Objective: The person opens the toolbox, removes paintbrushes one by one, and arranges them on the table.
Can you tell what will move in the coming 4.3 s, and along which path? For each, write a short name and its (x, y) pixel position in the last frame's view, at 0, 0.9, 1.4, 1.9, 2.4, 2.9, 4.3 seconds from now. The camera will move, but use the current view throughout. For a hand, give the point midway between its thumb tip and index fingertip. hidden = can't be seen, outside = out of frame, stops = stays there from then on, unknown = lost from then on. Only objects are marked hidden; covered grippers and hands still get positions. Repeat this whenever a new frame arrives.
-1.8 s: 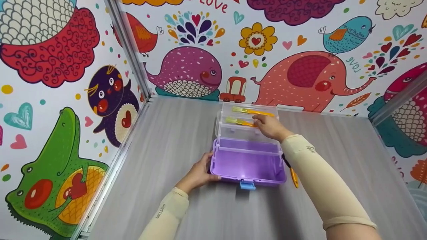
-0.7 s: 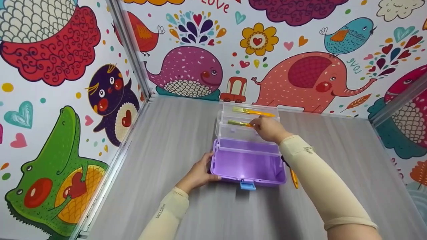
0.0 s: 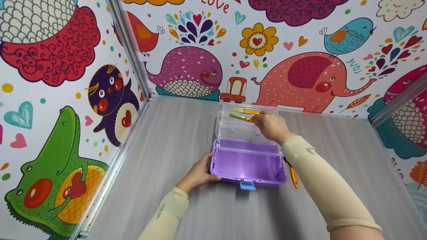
paintbrush with orange handle: (250, 120) (268, 123) (279, 129) (287, 139) (297, 144) (309, 149) (328, 162)
right hand: (253, 125) (272, 130) (285, 138) (292, 147) (299, 152) (311, 157) (330, 170)

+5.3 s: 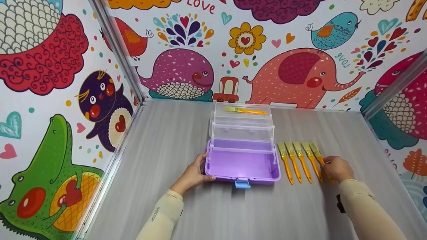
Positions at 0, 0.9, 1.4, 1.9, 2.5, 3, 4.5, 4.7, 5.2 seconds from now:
right hand: (324, 168) (325, 168) (327, 168) (326, 159) (299, 136) (275, 129) (252, 109) (251, 111) (248, 112)

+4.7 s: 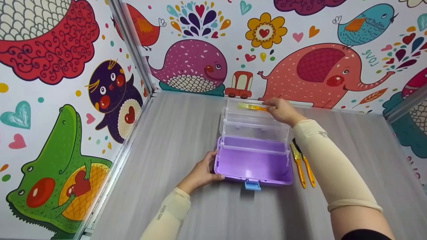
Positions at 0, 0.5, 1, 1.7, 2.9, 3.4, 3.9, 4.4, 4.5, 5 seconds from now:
paintbrush with orange handle: (258, 108) (258, 109) (257, 110) (259, 111) (259, 110) (264, 104) (277, 114) (297, 127) (303, 131) (325, 144)
right hand: (265, 109) (262, 110) (263, 111) (264, 113) (263, 115) (268, 110) (282, 122) (300, 135) (305, 138) (325, 151)

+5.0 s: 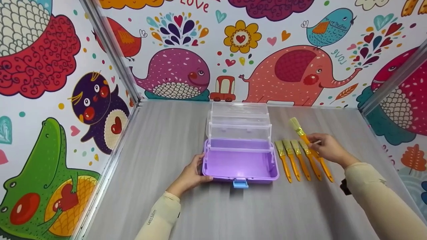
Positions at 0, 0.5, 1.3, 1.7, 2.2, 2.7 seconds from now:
paintbrush with orange handle: (305, 138) (318, 145) (330, 156) stops
right hand: (305, 145) (319, 151) (332, 164) stops

